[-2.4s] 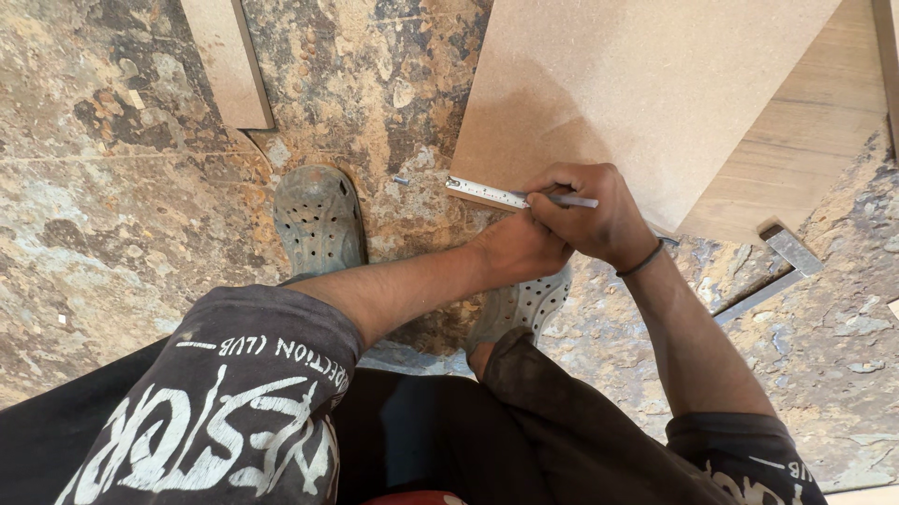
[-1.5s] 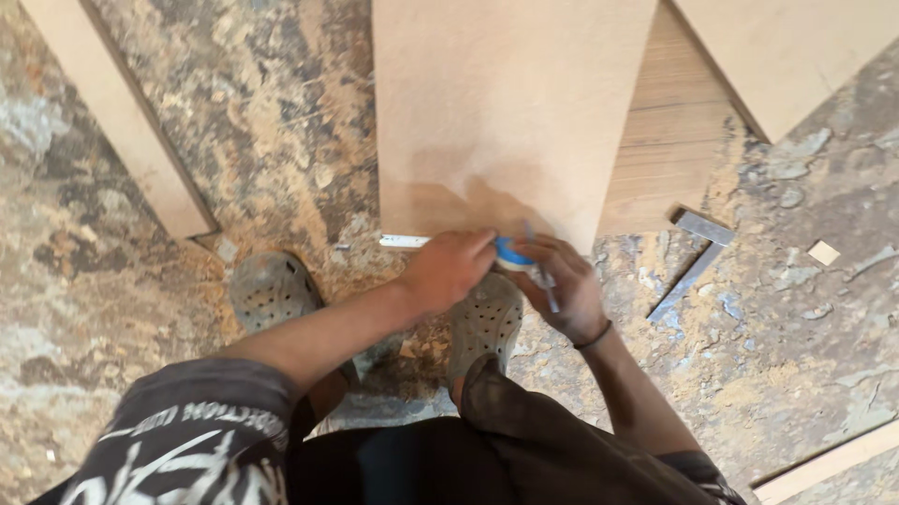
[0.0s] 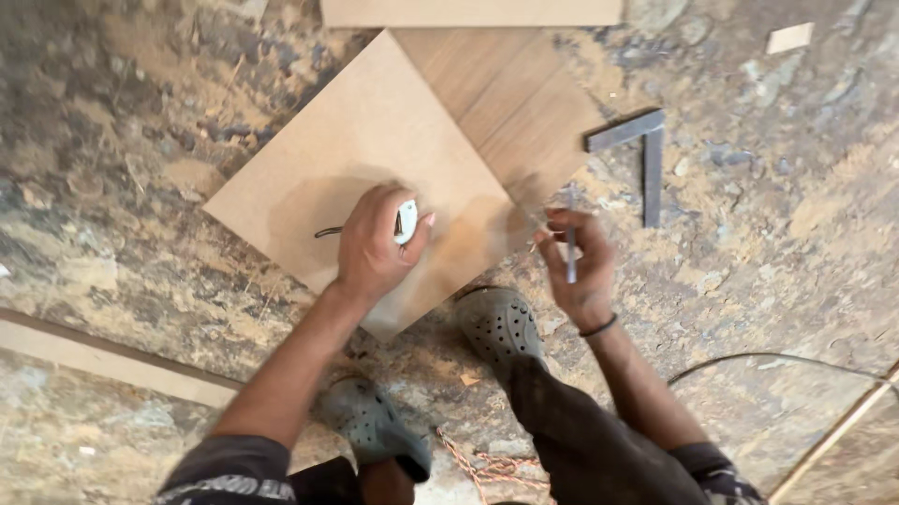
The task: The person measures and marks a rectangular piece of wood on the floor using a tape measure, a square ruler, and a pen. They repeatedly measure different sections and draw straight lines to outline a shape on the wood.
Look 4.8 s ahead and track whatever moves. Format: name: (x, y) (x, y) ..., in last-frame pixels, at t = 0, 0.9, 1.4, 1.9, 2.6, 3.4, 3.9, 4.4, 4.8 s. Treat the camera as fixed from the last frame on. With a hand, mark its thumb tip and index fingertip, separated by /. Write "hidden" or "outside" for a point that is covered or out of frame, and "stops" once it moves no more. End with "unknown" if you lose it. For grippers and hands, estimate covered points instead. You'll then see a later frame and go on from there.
white and blue tape measure: (405, 222) (379, 195) stops
metal try square: (649, 151) (642, 186) (522, 304) (457, 237) (450, 225) (448, 226) (444, 224) stops
purple pen: (570, 238) (669, 251) (621, 316) (584, 225) (534, 232) (549, 242) (501, 260) (537, 274) (503, 256)
left hand: (427, 217)/(410, 195) (624, 149)/(643, 108) (484, 316)/(510, 323) (481, 302)/(472, 281) (473, 283)/(466, 262) (475, 274)/(466, 260) (466, 287)/(465, 271) (457, 280)/(463, 263) (458, 286)/(463, 268)
right hand: (540, 233)/(553, 216) (621, 218)/(651, 217) (577, 302)/(598, 300) (553, 213)/(563, 211) (508, 229)/(518, 215) (526, 232)/(519, 216) (487, 255)/(483, 243) (515, 264)/(509, 256) (488, 254)/(484, 244)

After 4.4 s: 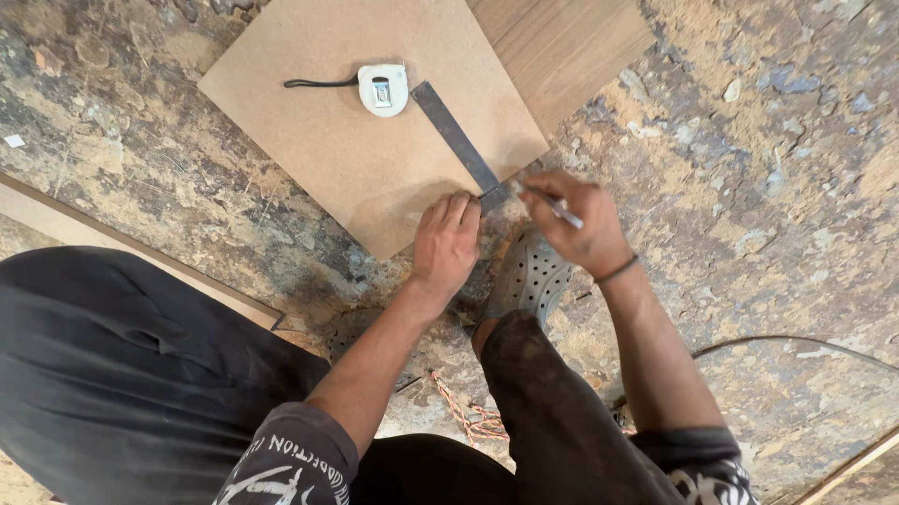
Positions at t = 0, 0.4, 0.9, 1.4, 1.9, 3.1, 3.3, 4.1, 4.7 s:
metal try square: (461, 146) (458, 145) (419, 183) (384, 198) (375, 190) stops
purple pen: (553, 208) (518, 187) (548, 189) (462, 205) (463, 197) (464, 212) (463, 212) (458, 230) (460, 229)
left hand: (467, 212)/(475, 193) (466, 219)/(474, 198) (434, 241)/(432, 224) (407, 271)/(405, 239) (408, 264)/(406, 231) stops
right hand: (529, 195)/(524, 188) (502, 182)/(499, 173) (524, 183)/(520, 168) (439, 200)/(431, 182) (441, 190)/(435, 178) (440, 206)/(439, 197) (439, 207)/(437, 197) (431, 224)/(425, 217) (428, 224)/(424, 215)

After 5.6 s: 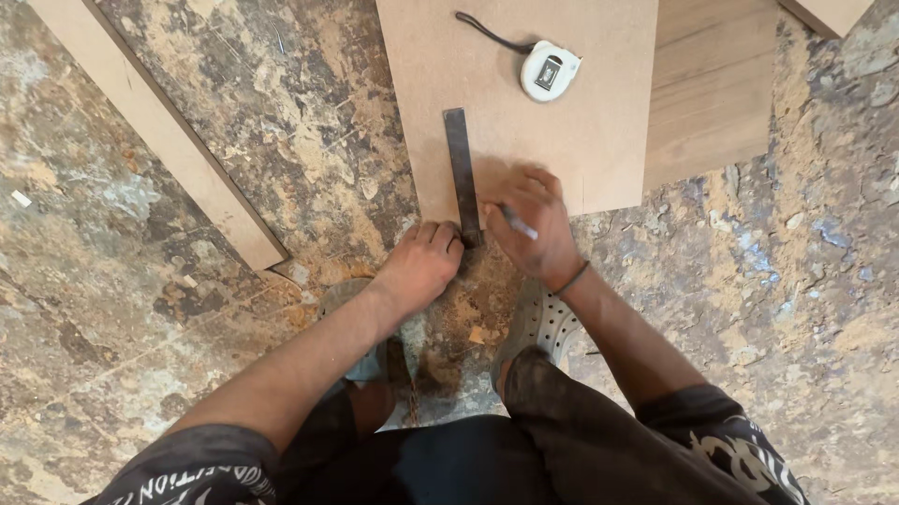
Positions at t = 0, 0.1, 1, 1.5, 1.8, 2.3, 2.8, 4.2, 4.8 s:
white and blue tape measure: (549, 72) (549, 72) (549, 72) (554, 56) (456, 21) (404, 147) (537, 168) (409, 64) (408, 61)
metal try square: (464, 181) (463, 181) (554, 211) (722, 217) (731, 210) stops
purple pen: (514, 222) (517, 240) (580, 280) (682, 262) (613, 227) (597, 111) (589, 182) (652, 62) (649, 47)
plain tan MDF board: (523, 84) (523, 84) (523, 84) (523, 84) (551, 78) (469, 84) (480, 68) stops
left hand: (439, 265)/(447, 249) (440, 263)/(447, 247) (509, 296)/(517, 282) (545, 80)/(587, 12) (480, 12)/outside (431, 153)/(415, 124) (569, 169)/(568, 119) (435, 57)/(431, 46) (437, 60)/(431, 52)
right hand: (495, 213)/(491, 212) (494, 220)/(490, 221) (550, 250)/(544, 238) (676, 212)/(708, 201) (584, 189)/(628, 163) (564, 106)/(588, 79) (562, 166)/(560, 155) (621, 30)/(613, 28) (605, 38)/(601, 37)

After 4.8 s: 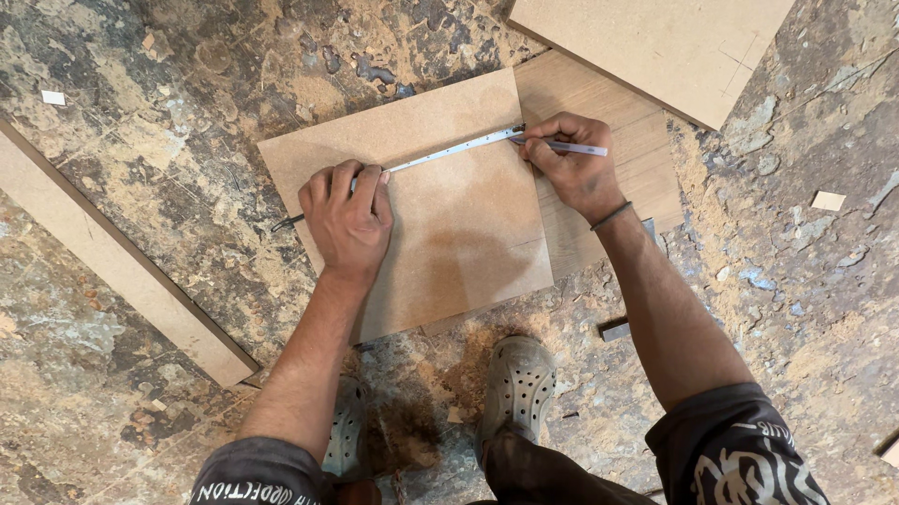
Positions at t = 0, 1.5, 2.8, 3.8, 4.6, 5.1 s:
white and blue tape measure: (355, 184) (366, 192) (408, 278) (410, 276) (409, 274) (440, 343)
metal try square: (648, 236) (648, 236) (648, 236) (648, 236) (648, 236) (645, 262)
purple pen: (566, 146) (590, 159) (599, 271) (576, 263) (579, 259) (672, 286)
left hand: (383, 174)/(377, 169) (392, 178)/(390, 180) (411, 279)/(421, 268) (413, 278)/(421, 265) (409, 279)/(420, 266) (467, 329)/(463, 312)
right hand: (529, 141)/(525, 139) (552, 135)/(546, 136) (553, 246)/(552, 238) (543, 257)/(543, 249) (539, 256)/(542, 247) (649, 263)/(649, 258)

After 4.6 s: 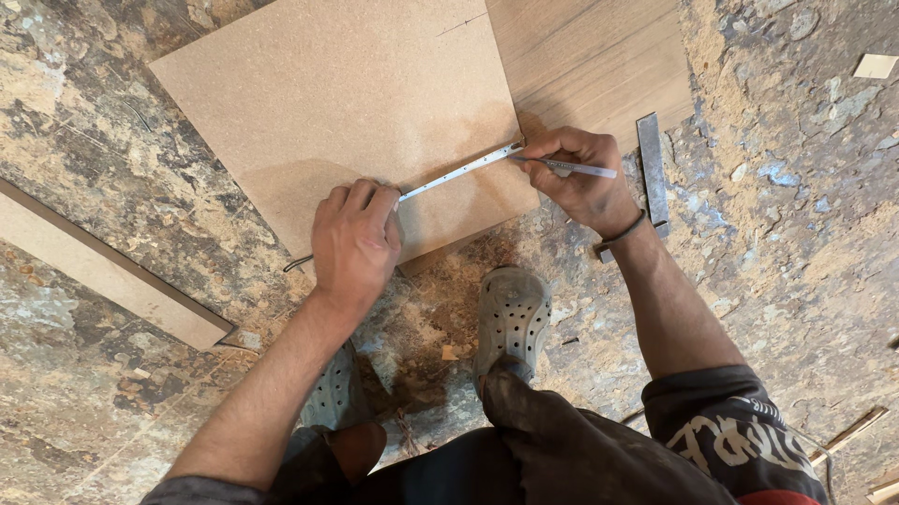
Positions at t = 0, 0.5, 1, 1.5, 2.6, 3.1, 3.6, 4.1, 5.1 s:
white and blue tape measure: (379, 206) (422, 277) (434, 298) stops
metal try square: (653, 178) (647, 161) (605, 207) (492, 181) (485, 170) (483, 166) (488, 165) (487, 170) outside
purple pen: (570, 167) (679, 187) (648, 248) (562, 194) (548, 195) (536, 188) (550, 219) (622, 137) (514, 110)
left hand: (381, 212)/(391, 196) (450, 259)/(445, 242) (530, 279)/(535, 237) (472, 267)/(481, 237) (468, 258)/(475, 232) (458, 262)/(473, 233) (466, 259)/(476, 234) (469, 243)/(470, 224) outside
right hand: (525, 168)/(527, 158) (653, 163)/(652, 158) (603, 234)/(618, 226) (527, 175)/(537, 164) (523, 181)/(518, 172) (518, 167)/(512, 164) (524, 199)/(524, 197) (591, 114)/(584, 101) (478, 92)/(494, 63)

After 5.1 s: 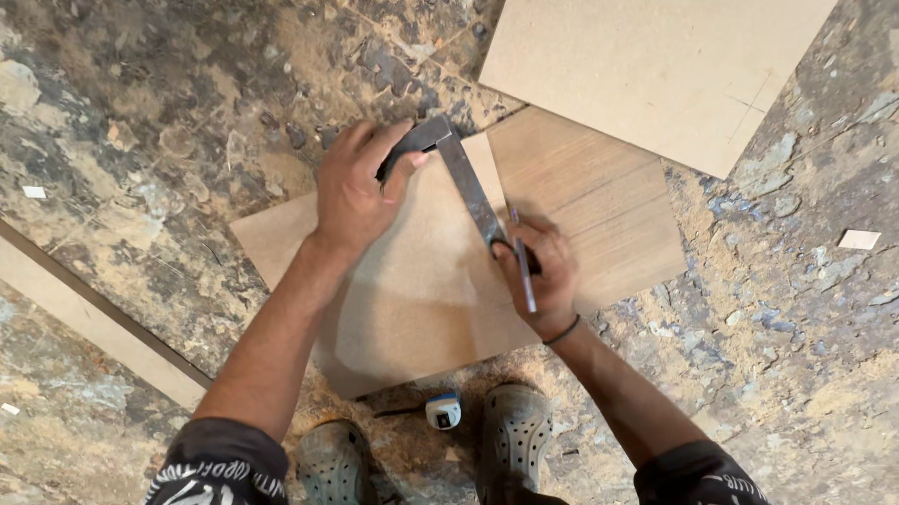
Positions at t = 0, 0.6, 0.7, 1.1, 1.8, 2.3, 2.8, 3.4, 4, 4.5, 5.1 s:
metal try square: (465, 180) (463, 191) (463, 191) (464, 190) (463, 191) (464, 191) (466, 193) (472, 206) (474, 206) (474, 200) (175, 177)
purple pen: (523, 264) (515, 269) (515, 269) (515, 269) (517, 270) (517, 271) (531, 261) (528, 265) (526, 250) (531, 240) hidden
left hand: (423, 155)/(406, 123) (428, 163)/(414, 135) (429, 164)/(415, 136) (431, 171)/(418, 136) (429, 172)/(415, 137) (428, 173)/(414, 137) (430, 171)/(417, 136) (444, 180)/(432, 142) (445, 180)/(433, 143) (445, 168)/(434, 132) (118, 174)/(103, 169)
right hand: (493, 242)/(508, 226) (481, 261)/(505, 237) (479, 262)/(504, 237) (481, 261)/(504, 235) (475, 265)/(503, 237) (475, 265)/(503, 236) (503, 229)/(501, 219) (499, 237)/(500, 230) (501, 227)/(501, 225) (502, 222)/(503, 219) outside

